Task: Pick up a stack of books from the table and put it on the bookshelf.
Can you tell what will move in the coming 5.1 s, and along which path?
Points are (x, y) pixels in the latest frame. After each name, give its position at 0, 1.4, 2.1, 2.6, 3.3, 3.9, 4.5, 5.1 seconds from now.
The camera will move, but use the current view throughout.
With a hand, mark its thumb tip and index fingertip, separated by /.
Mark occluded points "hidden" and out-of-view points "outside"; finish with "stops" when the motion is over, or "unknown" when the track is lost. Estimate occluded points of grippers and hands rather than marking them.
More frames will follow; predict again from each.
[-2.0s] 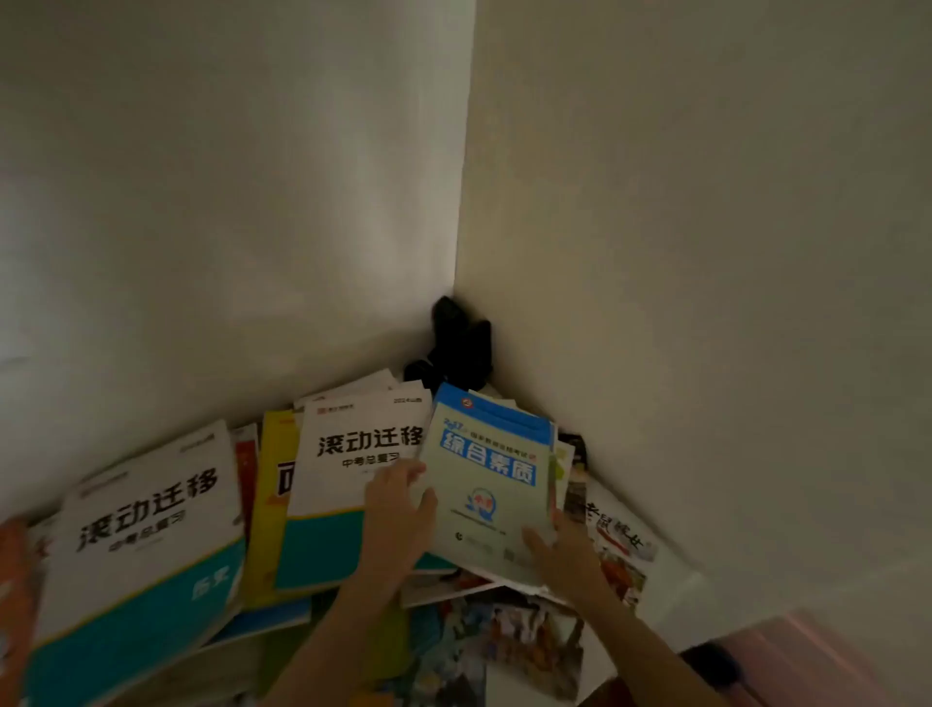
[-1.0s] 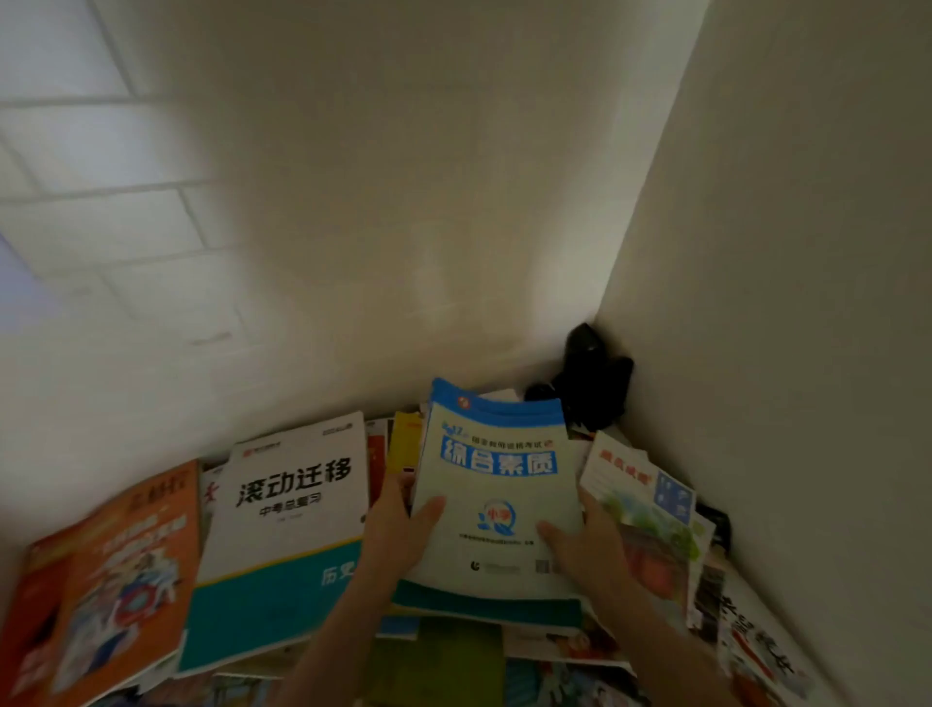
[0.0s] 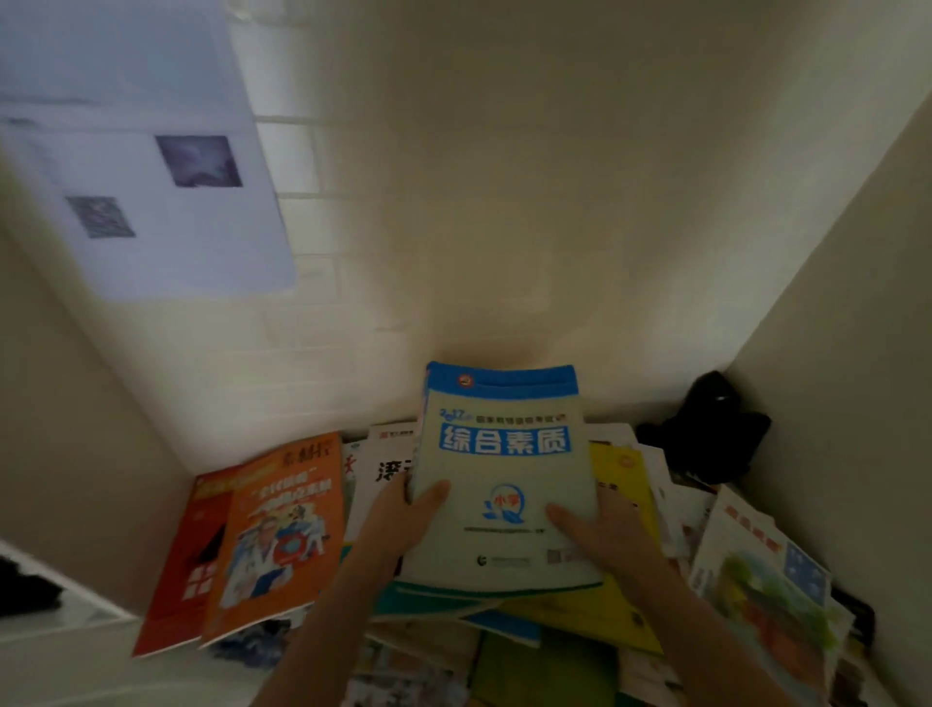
stack of textbooks with blue and pale green cover: (502, 481) (536, 443) (596, 515) (606, 518) (610, 475) (615, 461) (556, 424) hidden
left hand: (447, 481)/(435, 485) (523, 450)/(507, 427) (560, 535)/(523, 513) (568, 507)/(544, 507) (564, 483)/(537, 436) (564, 479)/(529, 427) (490, 477)/(447, 429) unknown
right hand: (545, 507)/(552, 490) (601, 508)/(559, 501) (644, 539)/(641, 517) (650, 554)/(651, 527) (636, 515)/(658, 468) (641, 506)/(669, 475) (594, 485)/(617, 435) outside

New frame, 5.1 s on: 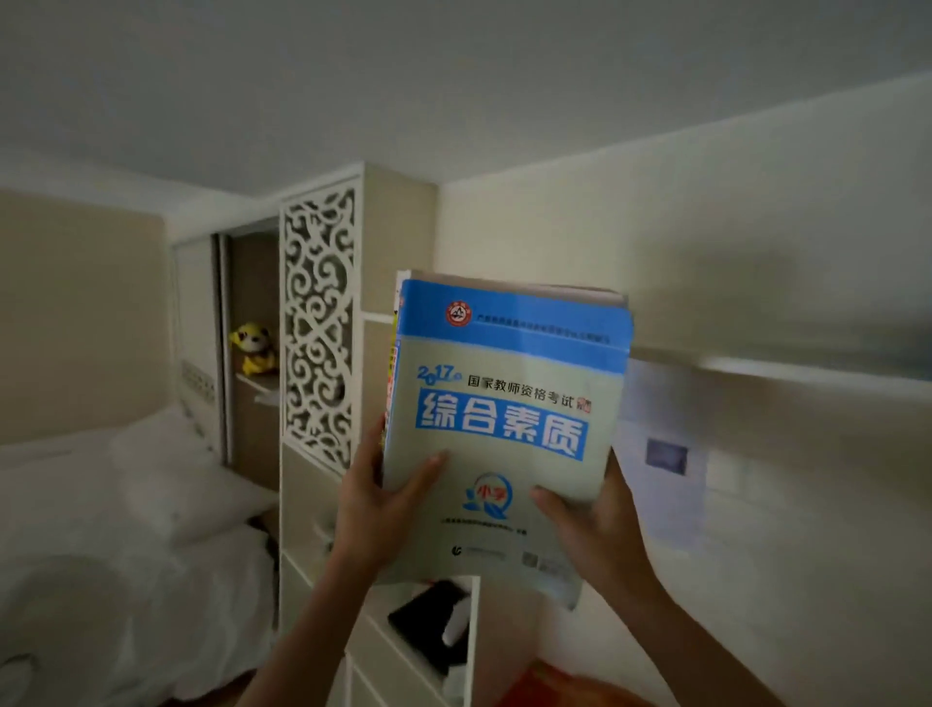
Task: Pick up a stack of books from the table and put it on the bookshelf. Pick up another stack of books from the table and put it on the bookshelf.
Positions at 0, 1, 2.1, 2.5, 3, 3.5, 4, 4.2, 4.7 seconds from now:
stack of textbooks with blue and pale green cover: (499, 437) (417, 243) (398, 248) (391, 248) (392, 247) (400, 291) hidden hidden hidden
stack of red, orange and green-and-white magazines: (582, 691) (582, 691) (582, 691) (582, 691) (582, 691) (582, 691) (582, 691) (582, 691) outside
left hand: (439, 462)/(412, 415) (389, 252)/(371, 240) (391, 255)/(361, 243) (378, 285)/(369, 255) (378, 304)/(370, 265) (478, 484)/(482, 481) outside outside outside
right hand: (538, 498)/(557, 445) (442, 271)/(451, 245) (393, 258)/(415, 242) (362, 257)/(388, 220) (365, 268)/(386, 222) (498, 467)/(488, 462) outside outside outside

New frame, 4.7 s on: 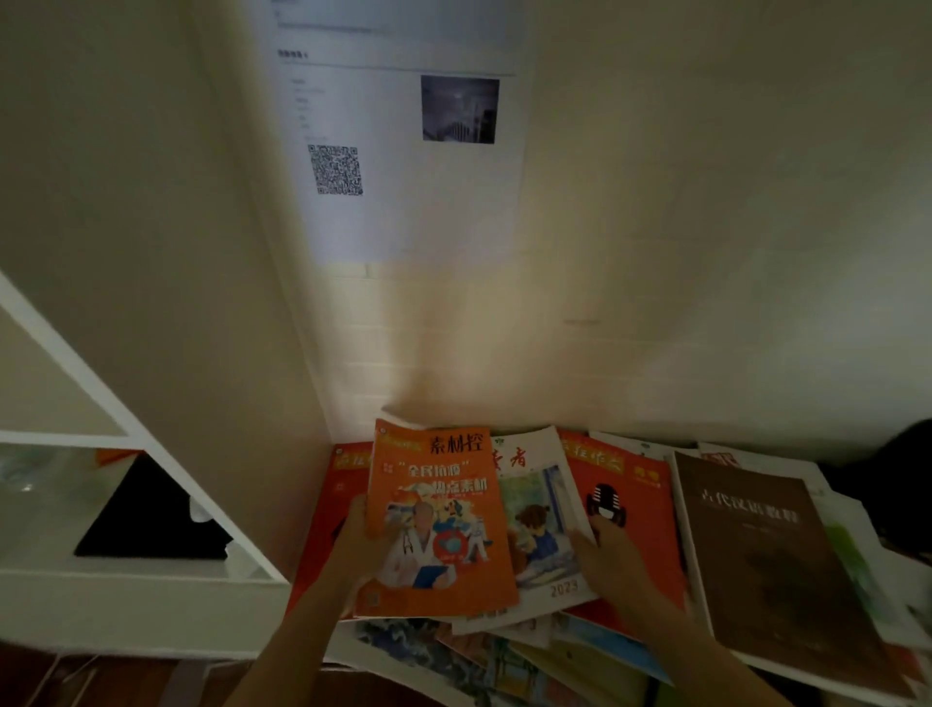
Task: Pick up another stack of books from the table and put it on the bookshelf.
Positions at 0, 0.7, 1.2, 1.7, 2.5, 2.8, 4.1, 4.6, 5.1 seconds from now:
stack of red, orange and green-and-white magazines: (454, 520) (546, 535) (566, 534) (589, 542) (592, 546) (574, 543) (613, 544) (654, 478) (690, 511)
left hand: (413, 510)/(388, 500) (429, 542)/(378, 521) (441, 502)/(428, 481) (517, 511)/(508, 510) (467, 528)/(437, 501) (468, 508)/(452, 489) (591, 531)/(571, 496) (638, 488)/(631, 446) (669, 525)/(636, 467)
right hand: (572, 533)/(570, 523) (596, 550)/(604, 521) (616, 548)/(628, 518) (631, 551)/(631, 531) (672, 568)/(676, 531) (661, 566)/(667, 520) (646, 551)/(659, 530) (707, 534)/(754, 474) (717, 552)/(778, 501)

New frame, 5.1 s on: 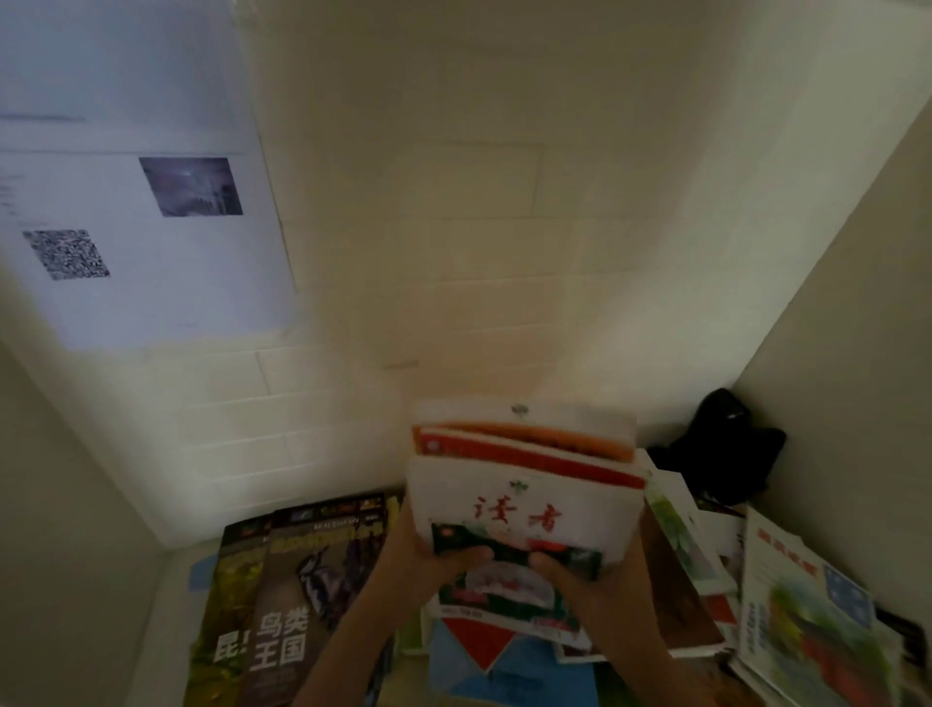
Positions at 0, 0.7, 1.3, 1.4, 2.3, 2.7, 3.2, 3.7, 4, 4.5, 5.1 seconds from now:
stack of red, orange and green-and-white magazines: (517, 525) (501, 529) (490, 550) (491, 555) (615, 565) (618, 564) (632, 571) (555, 525) (574, 530) (501, 504) hidden
left hand: (487, 546)/(462, 495) (496, 505)/(467, 475) (497, 530)/(489, 512) (496, 530)/(487, 512) (603, 555)/(554, 539) (601, 535)/(566, 542) (609, 546)/(541, 515) (527, 556)/(482, 493) (536, 568)/(493, 509) (446, 553)/(400, 488) unknown
right hand: (531, 560)/(575, 496) (526, 542)/(573, 521) (514, 548)/(551, 548) (514, 550)/(550, 545) (639, 548)/(653, 538) (639, 532)/(647, 539) (667, 546)/(668, 525) (592, 562)/(595, 509) (594, 564)/(598, 526) (539, 529)/(549, 496) unknown

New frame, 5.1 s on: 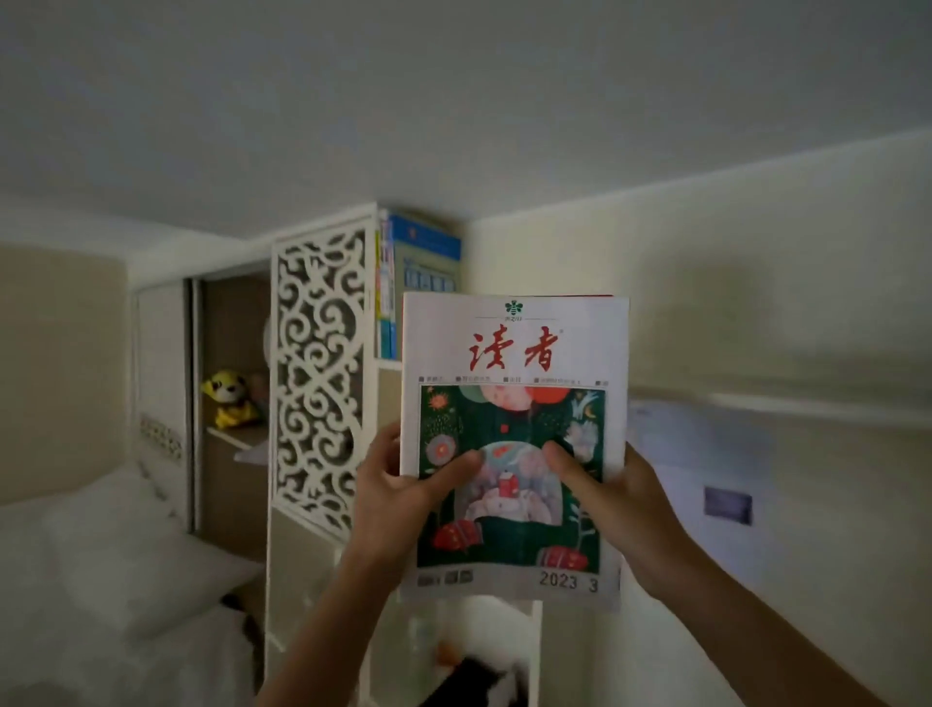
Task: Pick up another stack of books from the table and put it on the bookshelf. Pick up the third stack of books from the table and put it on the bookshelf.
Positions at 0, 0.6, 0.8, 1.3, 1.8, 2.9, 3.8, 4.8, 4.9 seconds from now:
stack of red, orange and green-and-white magazines: (511, 448) (503, 288) (492, 291) (458, 298) (446, 298) (444, 297) hidden hidden hidden
left hand: (477, 463)/(435, 424) (482, 292)/(452, 281) (475, 291)/(444, 285) (445, 302)/(406, 284) (432, 351)/(422, 322) (425, 351)/(425, 307) outside outside outside
right hand: (547, 452)/(554, 434) (517, 288)/(520, 288) (507, 295)/(507, 295) (473, 301)/(471, 303) (415, 323)/(443, 289) (423, 338)/(432, 280) outside outside outside

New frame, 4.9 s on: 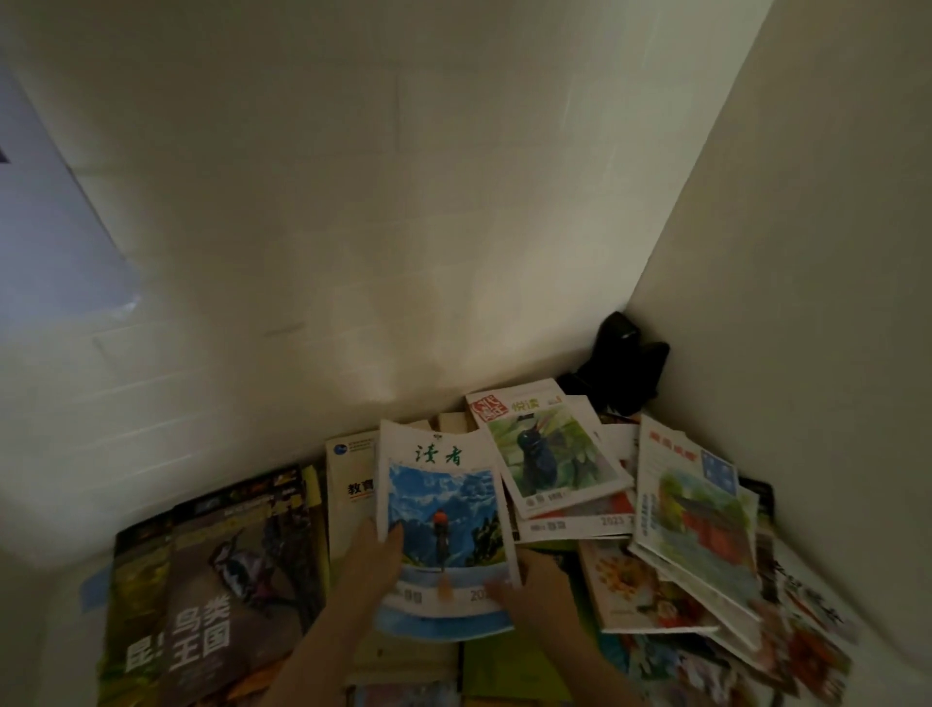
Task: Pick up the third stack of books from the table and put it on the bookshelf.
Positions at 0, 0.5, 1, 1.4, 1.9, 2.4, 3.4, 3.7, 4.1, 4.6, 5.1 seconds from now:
stack of illustrated magazines with blue, white and brown covers: (444, 525) (415, 526) (445, 510) (441, 509) (425, 497) (404, 502) (402, 518) (402, 521) (402, 521) (386, 515) (387, 462)
left hand: (398, 525)/(387, 521) (372, 542)/(359, 523) (408, 507)/(381, 495) (410, 536)/(374, 493) (404, 528)/(363, 485) (382, 535)/(345, 499) (384, 546)/(341, 508) (383, 544)/(339, 503) (383, 546)/(341, 507) (382, 537)/(354, 513) (368, 515)/(338, 458)
right hand: (487, 576)/(498, 564) (531, 525)/(532, 490) (422, 570)/(426, 559) (497, 532)/(501, 520) (564, 487)/(615, 450) (572, 487)/(606, 469) (466, 478)/(479, 514) (526, 568)/(520, 481) (542, 477)/(532, 447) (410, 537)/(409, 521) (452, 474)/(461, 432)

